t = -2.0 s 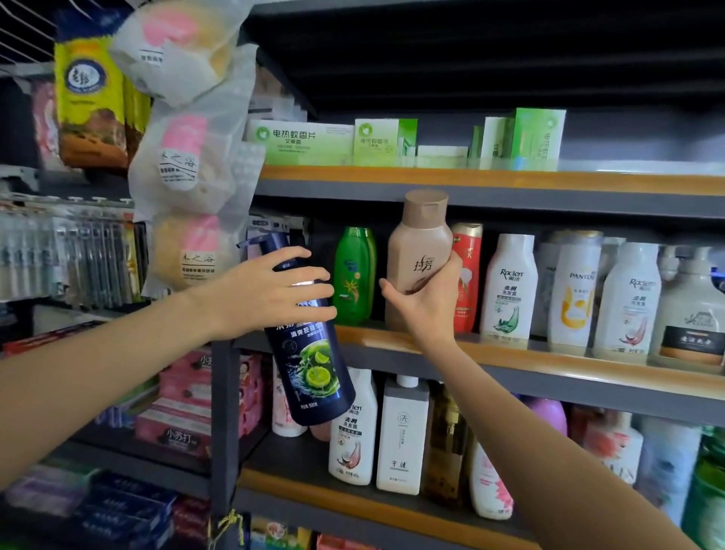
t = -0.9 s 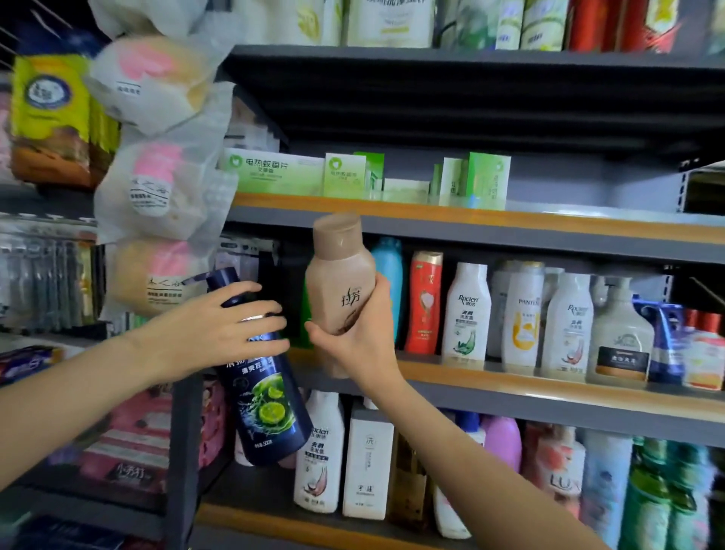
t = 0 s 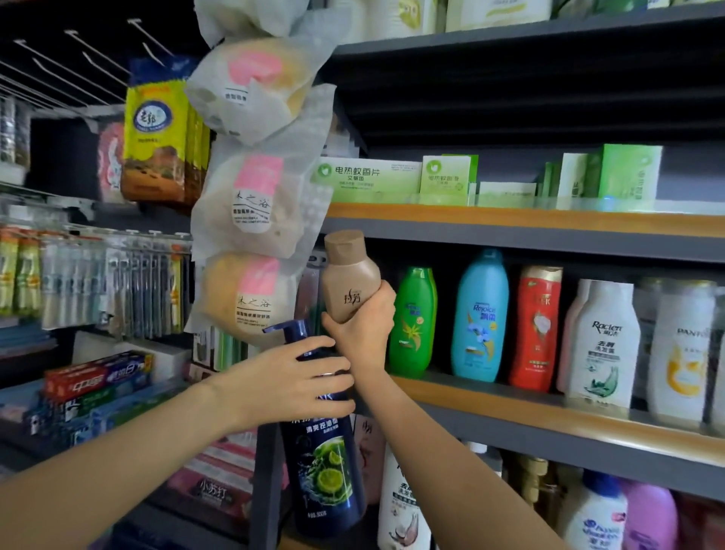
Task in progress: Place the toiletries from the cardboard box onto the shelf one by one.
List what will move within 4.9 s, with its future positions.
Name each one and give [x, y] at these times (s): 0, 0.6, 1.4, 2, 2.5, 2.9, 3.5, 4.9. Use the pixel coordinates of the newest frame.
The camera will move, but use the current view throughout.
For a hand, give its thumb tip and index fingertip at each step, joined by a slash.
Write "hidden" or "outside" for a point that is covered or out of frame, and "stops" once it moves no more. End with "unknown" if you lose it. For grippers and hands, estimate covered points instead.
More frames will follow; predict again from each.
dark blue Clear pump bottle: [319, 442] [313, 472] [282, 533] [292, 533] [326, 506] [355, 484] [402, 448] [436, 347]
large beige shampoo bottle: [350, 289] [395, 305] [336, 456] [345, 456] [356, 460] [358, 457] [356, 477] [356, 477]
left hand: [299, 389]/[339, 393] [300, 411]/[331, 419] [266, 483]/[302, 486] [268, 488]/[316, 489] unknown
right hand: [319, 312]/[372, 282] [341, 336]/[406, 291] [295, 490]/[348, 443] [318, 479]/[360, 456] [336, 481]/[363, 463] [350, 486]/[371, 474] [389, 523]/[395, 454] [414, 411]/[423, 351]

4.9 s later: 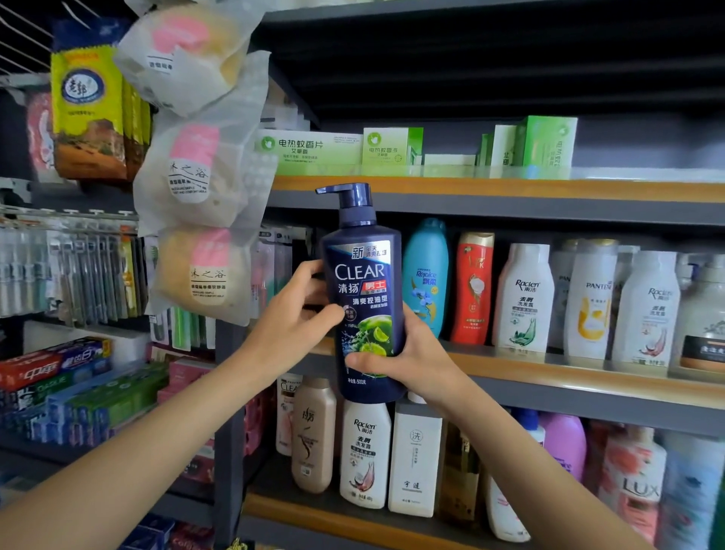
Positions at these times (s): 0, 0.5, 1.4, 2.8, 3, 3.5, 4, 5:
dark blue Clear pump bottle: [365, 306] [359, 285] [325, 241] [290, 269] [290, 268] [296, 267] [309, 245] [380, 489]
left hand: [350, 309]/[350, 267] [351, 292]/[350, 249] [347, 263]/[322, 229] [316, 268]/[293, 254] [315, 265]/[284, 249] [320, 272]/[291, 247] [334, 263]/[292, 223] [306, 482]/[289, 453]
right hand: [346, 364]/[359, 312] [345, 346]/[358, 293] [330, 278]/[324, 254] [299, 286]/[312, 248] [295, 285]/[307, 244] [301, 290]/[311, 233] [319, 270]/[326, 211] [351, 509]/[377, 445]

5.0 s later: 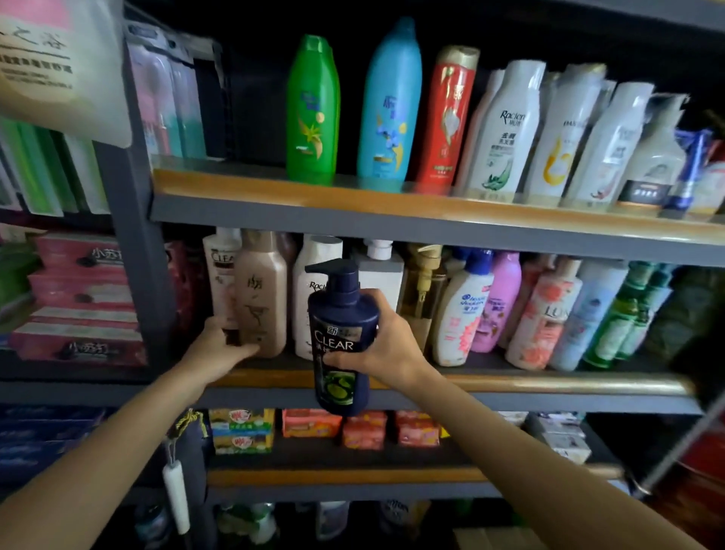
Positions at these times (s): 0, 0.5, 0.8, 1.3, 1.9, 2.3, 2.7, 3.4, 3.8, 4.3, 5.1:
dark blue Clear pump bottle: [341, 344] [352, 336] [363, 335] [605, 340] outside [696, 330] [674, 327] stops
left hand: [262, 347]/[237, 324] [273, 312]/[247, 286] [264, 301]/[230, 286] [610, 393]/[595, 345] [710, 344]/[684, 312] [692, 346]/[665, 324] [669, 332]/[646, 327] [627, 347]/[622, 336] [428, 459]/[424, 451] outside outside
right hand: [324, 360]/[346, 299] [339, 351]/[356, 294] [351, 349]/[365, 291] [612, 349]/[611, 305] [718, 321]/outside [686, 335]/[716, 308] [665, 317]/[688, 298] [638, 354]/[645, 341] [435, 454]/[431, 434] outside outside

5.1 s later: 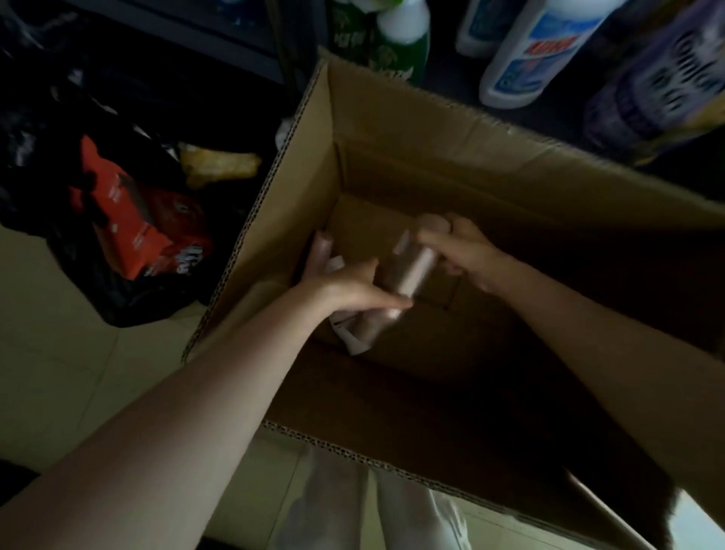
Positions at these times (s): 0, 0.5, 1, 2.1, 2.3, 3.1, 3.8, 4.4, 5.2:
slim beige shampoo bottle: [402, 272] [340, 256] [379, 206] hidden hidden hidden hidden hidden hidden
white Racien coconut shampoo bottle: [346, 323] [346, 323] [466, 278] hidden hidden hidden hidden hidden hidden
left hand: [414, 301]/[380, 262] [364, 264]/[334, 249] [430, 224]/[382, 191] unknown
right hand: [406, 233]/[421, 223] [344, 335]/[354, 322] [456, 274]/[468, 256] unknown

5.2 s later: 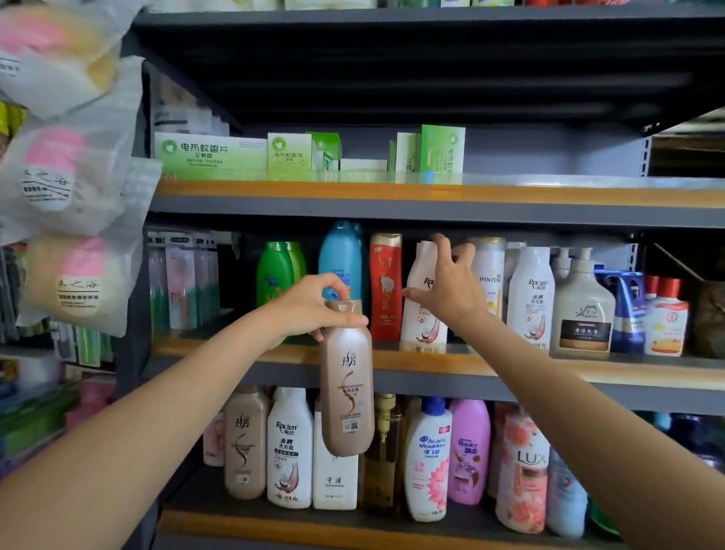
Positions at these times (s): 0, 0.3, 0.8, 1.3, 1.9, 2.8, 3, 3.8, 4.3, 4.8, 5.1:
slim beige shampoo bottle: [347, 378] [347, 378] [333, 411] [324, 353] [483, 323] [658, 295] [616, 302] [607, 301] [601, 301] stops
white Racien coconut shampoo bottle: [530, 301] [530, 301] [530, 301] [530, 301] [530, 301] [530, 301] [530, 301] [530, 301] [533, 301] [544, 303] [507, 288]
left hand: [369, 319]/[352, 301] [368, 316]/[353, 300] [357, 360]/[346, 334] [353, 296]/[325, 279] [431, 273]/[438, 282] [524, 324]/[524, 311] [525, 335]/[513, 321] [526, 322]/[525, 306] [524, 286]/[520, 266] [567, 294]/[542, 283] [536, 264]/[517, 255]
right hand: [400, 288]/[433, 236] [399, 290]/[433, 236] [324, 395]/[344, 361] [286, 382]/[337, 361] [431, 341]/[477, 329] [601, 306]/[659, 302] [568, 320]/[616, 314] [574, 315]/[621, 309] [569, 315]/[615, 308] [570, 315]/[610, 309] [569, 315]/[608, 310]

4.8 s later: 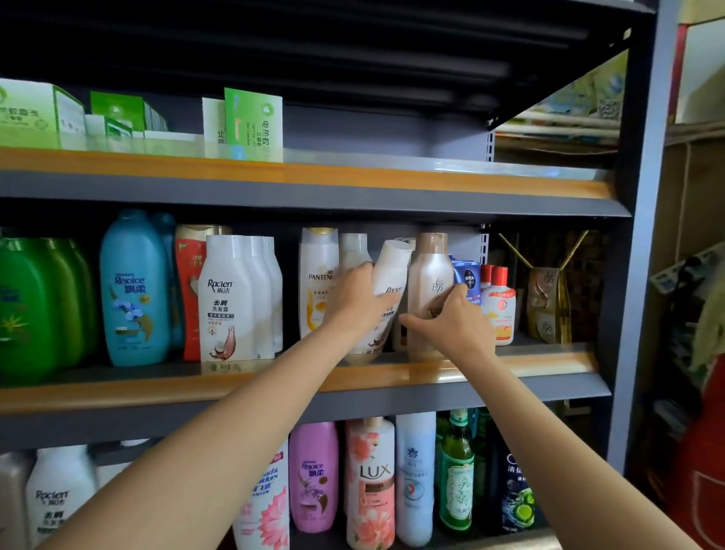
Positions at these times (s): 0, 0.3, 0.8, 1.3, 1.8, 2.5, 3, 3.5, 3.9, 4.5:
slim beige shampoo bottle: [429, 295] [428, 294] [372, 296] [355, 291] stops
white Racien coconut shampoo bottle: [228, 303] [228, 303] [228, 303] [228, 303] [228, 303] [236, 303] [248, 299] [247, 300] hidden hidden
white Racien coconut shampoo bottle: [381, 301] [331, 287] [300, 293] [298, 291] [291, 296] [287, 297] [280, 303] [260, 305] [247, 303] [254, 302]
left hand: [396, 289]/[376, 279] [351, 258]/[337, 248] [312, 261]/[302, 256] [300, 263]/[299, 249] [198, 307]/[194, 292] [237, 343]/[227, 318] [250, 335]/[237, 317] [225, 325]/[225, 300] [232, 335]/[250, 302] [240, 354]/[245, 326]
right hand: [402, 312]/[441, 303] [401, 312]/[439, 303] [342, 312]/[378, 304] [309, 265]/[336, 265] [264, 311]/[287, 304] [261, 319]/[280, 307] [255, 324]/[271, 321] [235, 342]/[270, 334] [227, 341]/[252, 337] [245, 351]/[257, 336]

